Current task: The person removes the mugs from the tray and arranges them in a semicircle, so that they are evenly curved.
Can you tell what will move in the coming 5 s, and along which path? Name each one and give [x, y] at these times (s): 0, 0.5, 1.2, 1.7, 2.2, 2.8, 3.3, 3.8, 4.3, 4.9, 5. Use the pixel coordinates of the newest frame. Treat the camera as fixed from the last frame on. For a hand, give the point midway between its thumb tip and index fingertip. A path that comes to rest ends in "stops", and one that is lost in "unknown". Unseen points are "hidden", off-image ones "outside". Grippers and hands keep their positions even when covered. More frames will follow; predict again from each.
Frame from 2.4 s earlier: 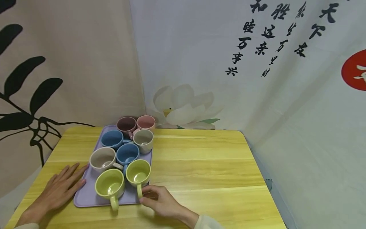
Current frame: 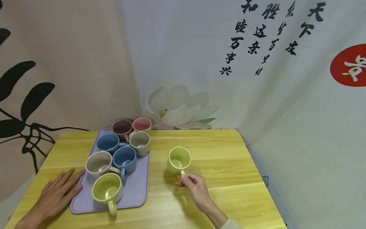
light green mug: [179, 160] [200, 155] [226, 157] [245, 163] [255, 167] [259, 169] stops
right hand: [177, 179] [193, 171] [215, 169] [231, 172] [239, 174] [242, 174] [241, 174] [243, 175] [247, 175] [226, 165] [218, 164]

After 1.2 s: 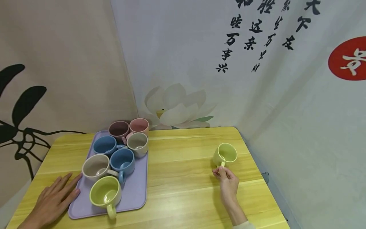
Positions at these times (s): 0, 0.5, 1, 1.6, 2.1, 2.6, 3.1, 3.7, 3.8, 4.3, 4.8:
light green mug: [225, 155] [245, 160] [254, 165] [258, 167] stops
right hand: [215, 168] [230, 170] [239, 172] [241, 172] [241, 171] [242, 172] [247, 173] [225, 164] [218, 163] [179, 170] [150, 185]

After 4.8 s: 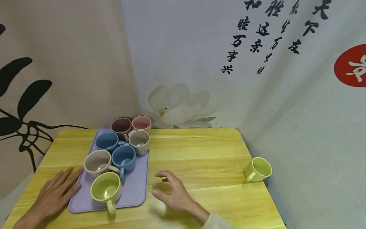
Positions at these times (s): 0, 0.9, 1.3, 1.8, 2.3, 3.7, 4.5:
light green mug: [106, 188] [106, 188] [106, 188] [107, 189] [108, 189] [127, 197] [159, 179]
right hand: [150, 183] [116, 217] [111, 216] [108, 214] [112, 210] [142, 209] [170, 194]

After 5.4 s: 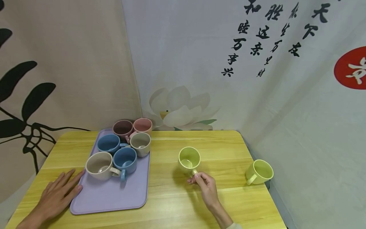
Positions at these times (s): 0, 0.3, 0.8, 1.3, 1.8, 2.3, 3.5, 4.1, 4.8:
light green mug: [189, 160] [196, 158] [204, 155] [211, 153] [215, 152] [225, 151] [242, 152] [243, 154] [244, 155]
right hand: [190, 178] [194, 175] [200, 171] [206, 169] [211, 166] [219, 163] [233, 162] stops

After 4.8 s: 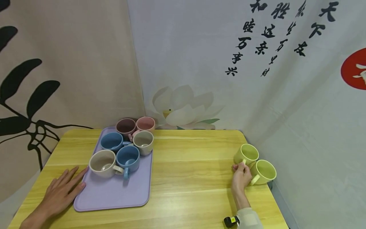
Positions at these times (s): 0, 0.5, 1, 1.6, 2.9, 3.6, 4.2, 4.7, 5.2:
right hand: [236, 163] [235, 164] [238, 165] [235, 165] [197, 164] [173, 168] [146, 176] [131, 181] [123, 180]

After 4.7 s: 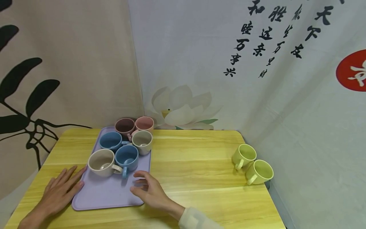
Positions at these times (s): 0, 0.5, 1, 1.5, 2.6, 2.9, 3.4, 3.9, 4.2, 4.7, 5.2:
blue mug: [127, 158] [127, 158] [127, 158] [128, 159] [139, 164] [146, 163] [157, 160] [167, 157] [169, 156] [177, 154] [183, 151]
right hand: [129, 180] [122, 179] [118, 179] [126, 176] [141, 182] [147, 181] [157, 178] [165, 174] [167, 172] [173, 170] [178, 166]

